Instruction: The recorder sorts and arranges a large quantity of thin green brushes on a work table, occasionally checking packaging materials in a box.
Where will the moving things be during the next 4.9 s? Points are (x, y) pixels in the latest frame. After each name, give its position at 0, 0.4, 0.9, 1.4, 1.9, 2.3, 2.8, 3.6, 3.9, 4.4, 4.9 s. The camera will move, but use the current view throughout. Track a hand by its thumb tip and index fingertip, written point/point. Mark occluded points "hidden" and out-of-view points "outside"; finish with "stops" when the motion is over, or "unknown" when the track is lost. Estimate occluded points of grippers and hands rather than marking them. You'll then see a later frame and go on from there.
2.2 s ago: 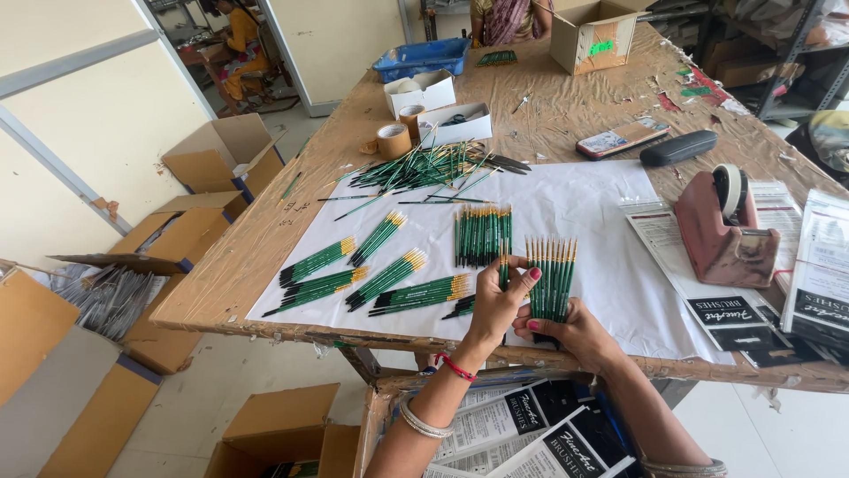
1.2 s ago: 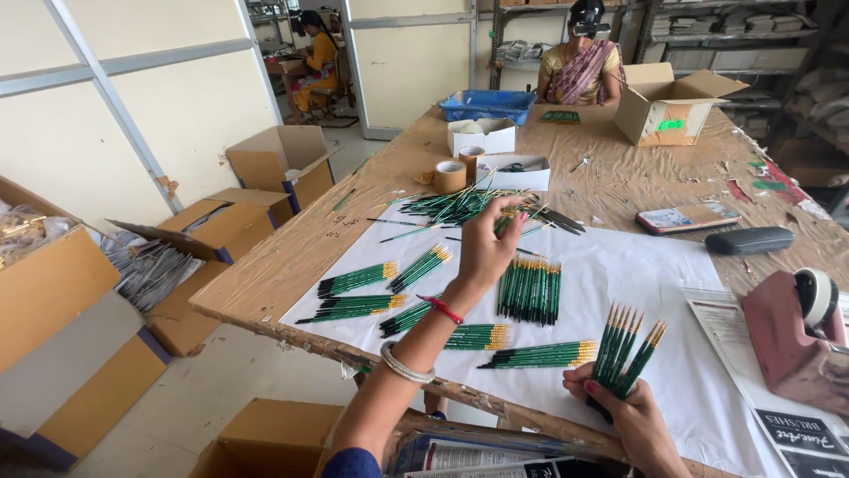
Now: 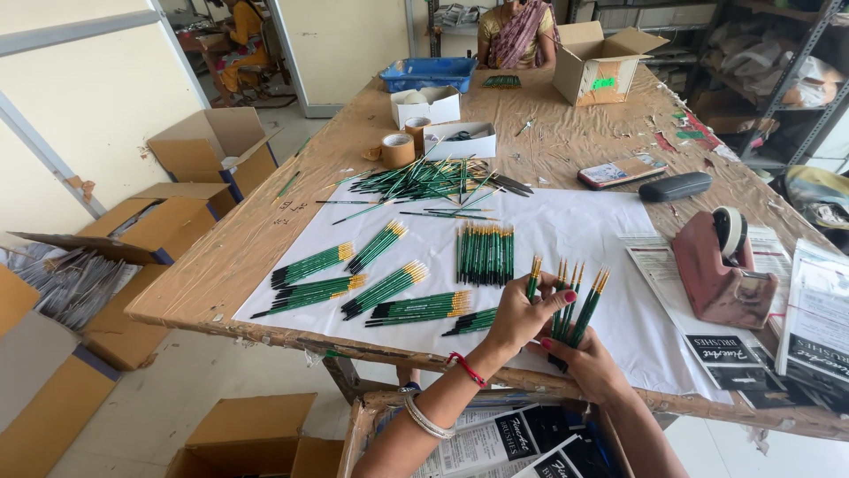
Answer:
bunch of thin green brushes: (570, 308) (563, 307) (553, 306) (552, 304) (550, 305) (549, 305) (547, 305) (549, 305) (549, 303) (547, 305) (542, 303)
left hand: (565, 288)/(563, 282) (560, 283)/(560, 293) (542, 273)/(549, 286) (574, 299)/(576, 299) (573, 298)/(571, 302) (572, 298)/(568, 303) (572, 299)/(568, 302) (565, 290)/(565, 305) (577, 302)/(580, 301) (568, 293)/(566, 311) (571, 301)/(576, 302)

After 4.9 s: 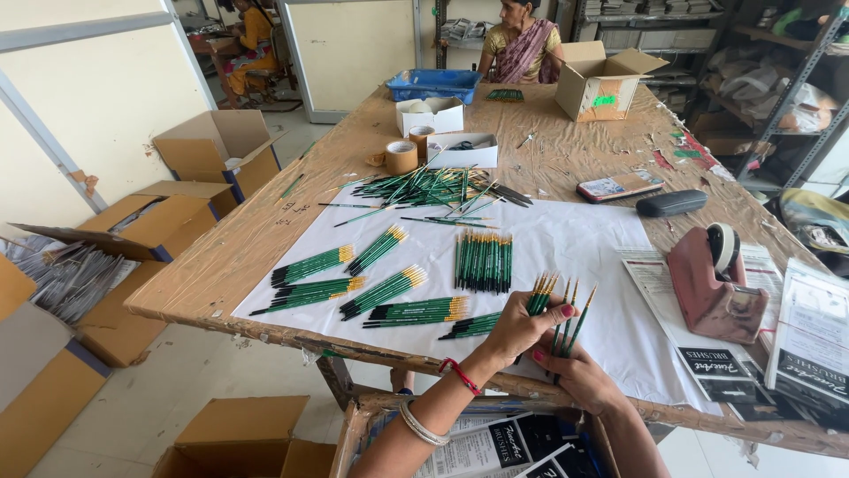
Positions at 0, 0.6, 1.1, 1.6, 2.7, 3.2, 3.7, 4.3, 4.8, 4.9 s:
bunch of thin green brushes: (541, 312) (518, 305) (552, 317) (542, 303) (586, 315) (605, 346) (736, 355) stops
bunch of thin green brushes: hidden hidden hidden hidden (672, 304) (635, 321) (598, 319) (581, 322) stops
left hand: (570, 311)/(575, 312) (541, 297)/(545, 310) (579, 348)/(551, 347) (594, 368)/(566, 340) (601, 344)/(578, 329) (580, 325)/(579, 316) (610, 352)/(611, 336) (604, 356)/(608, 342) (601, 360)/(599, 352) (595, 357)/(589, 350)
right hand: (539, 356)/(525, 335) (537, 358)/(526, 339) (681, 314)/(665, 308) (521, 257)/(529, 260) (641, 305)/(630, 295) (605, 338)/(595, 330) (576, 353)/(566, 346) (563, 366)/(560, 342) (561, 368)/(558, 354) (560, 370)/(557, 360)

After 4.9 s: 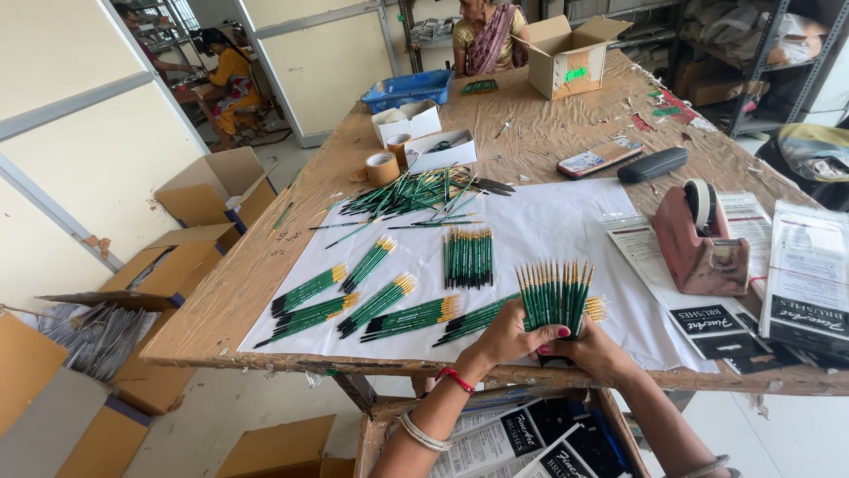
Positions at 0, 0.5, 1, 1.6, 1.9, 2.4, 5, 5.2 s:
bunch of thin green brushes: (553, 301) (555, 305) (561, 307) (562, 304) (560, 303) (559, 303) hidden (645, 310)
left hand: (565, 330)/(561, 324) (529, 300)/(532, 293) (510, 283)/(519, 278) (512, 281)/(520, 286) (550, 290)/(544, 288) (554, 291)/(550, 293) (629, 304)/(633, 287) (644, 297)/(642, 272)

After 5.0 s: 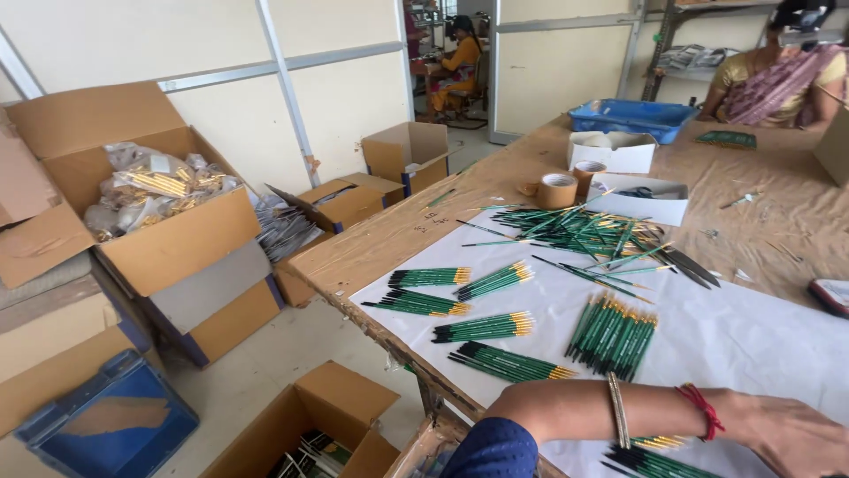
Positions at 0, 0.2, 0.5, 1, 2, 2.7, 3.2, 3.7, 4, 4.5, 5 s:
bunch of thin green brushes: hidden outside (766, 437) stops
bunch of thin green brushes: hidden hidden hidden hidden (678, 301) (639, 401) (629, 391) (628, 391) (630, 394) (638, 402) (636, 403)
left hand: outside/(845, 469) outside (698, 421)/(705, 413) (505, 353)/(513, 365) (499, 337)/(502, 351) (618, 421)/(634, 403) (627, 439)/(647, 430) (624, 442)/(649, 434) (628, 448)/(647, 438) (577, 339)/(605, 353) (617, 379)/(614, 371)

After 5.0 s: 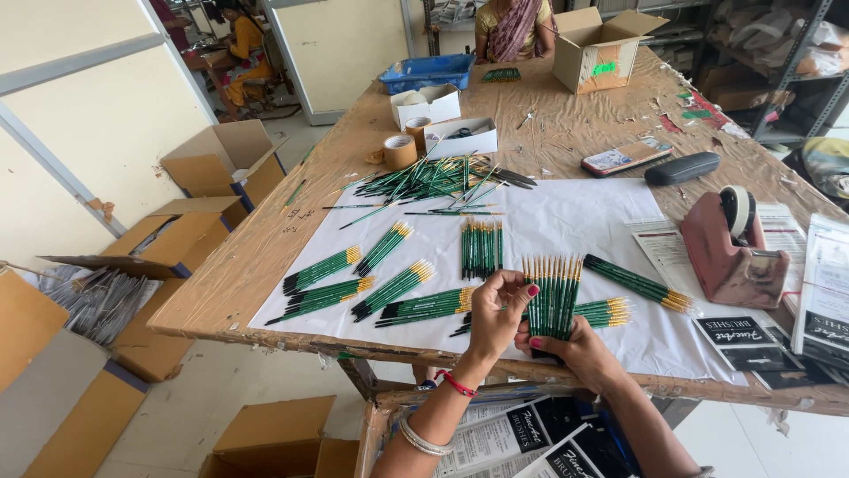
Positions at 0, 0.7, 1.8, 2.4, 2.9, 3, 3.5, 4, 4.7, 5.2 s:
bunch of thin green brushes: (552, 301) (559, 303) (554, 299) (543, 294) (516, 290) (479, 293) (452, 314) (442, 316) (448, 318) (559, 256)
large bunch of thin green brushes: (482, 248) (482, 248) (482, 248) (482, 248) (482, 248) (482, 248) (482, 248) (474, 251) (617, 244) (689, 303)
left hand: (537, 289)/(530, 285) (545, 286)/(544, 286) (558, 288)/(554, 291) (573, 298)/(570, 294) (533, 275)/(541, 274) (501, 278)/(511, 305) (471, 298)/(474, 331) (461, 304)/(467, 334) (473, 305)/(473, 337) (557, 268)/(538, 259)
right hand: (533, 342)/(522, 331) (536, 340)/(521, 322) (540, 341)/(528, 328) (543, 343)/(528, 326) (540, 346)/(521, 320) (536, 349)/(513, 316) (530, 247)/(525, 248) (454, 242)/(481, 233) (599, 255)/(599, 252) (656, 317)/(649, 312)

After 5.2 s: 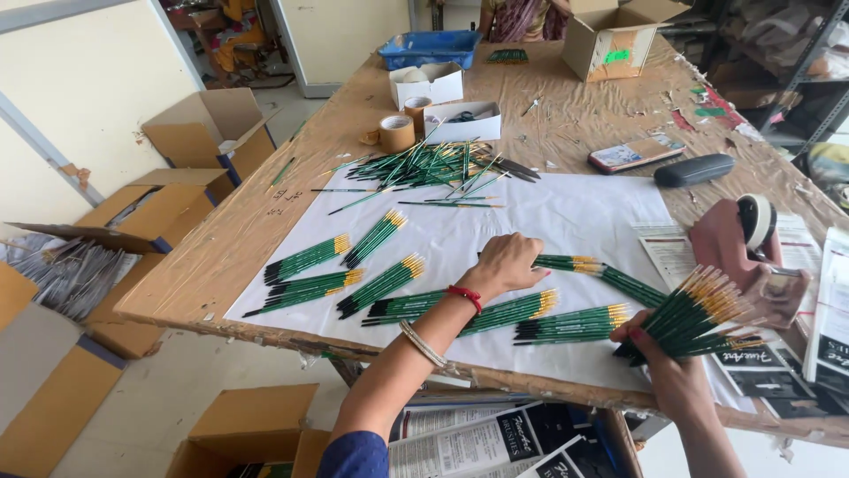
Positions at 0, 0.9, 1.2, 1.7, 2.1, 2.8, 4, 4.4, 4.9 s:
bunch of thin green brushes: (550, 262) (543, 275) (544, 279) (510, 274) stops
large bunch of thin green brushes: (679, 323) (664, 328) (620, 323) (584, 313) (582, 312) (574, 313) (585, 313) stops
left hand: (548, 273)/(529, 262) (540, 290)/(539, 264) (546, 274)/(543, 252) (541, 284)/(587, 313) (587, 339)/(591, 327) (565, 310)/(568, 296) (570, 297)/(564, 296) (566, 288)/(567, 286) (571, 290)/(569, 291)
right hand: (645, 330)/(638, 324) (623, 351)/(610, 340) (577, 348)/(564, 336) (554, 350)/(547, 342) (553, 350)/(549, 339) (548, 349)/(542, 336) (555, 343)/(542, 327) stops

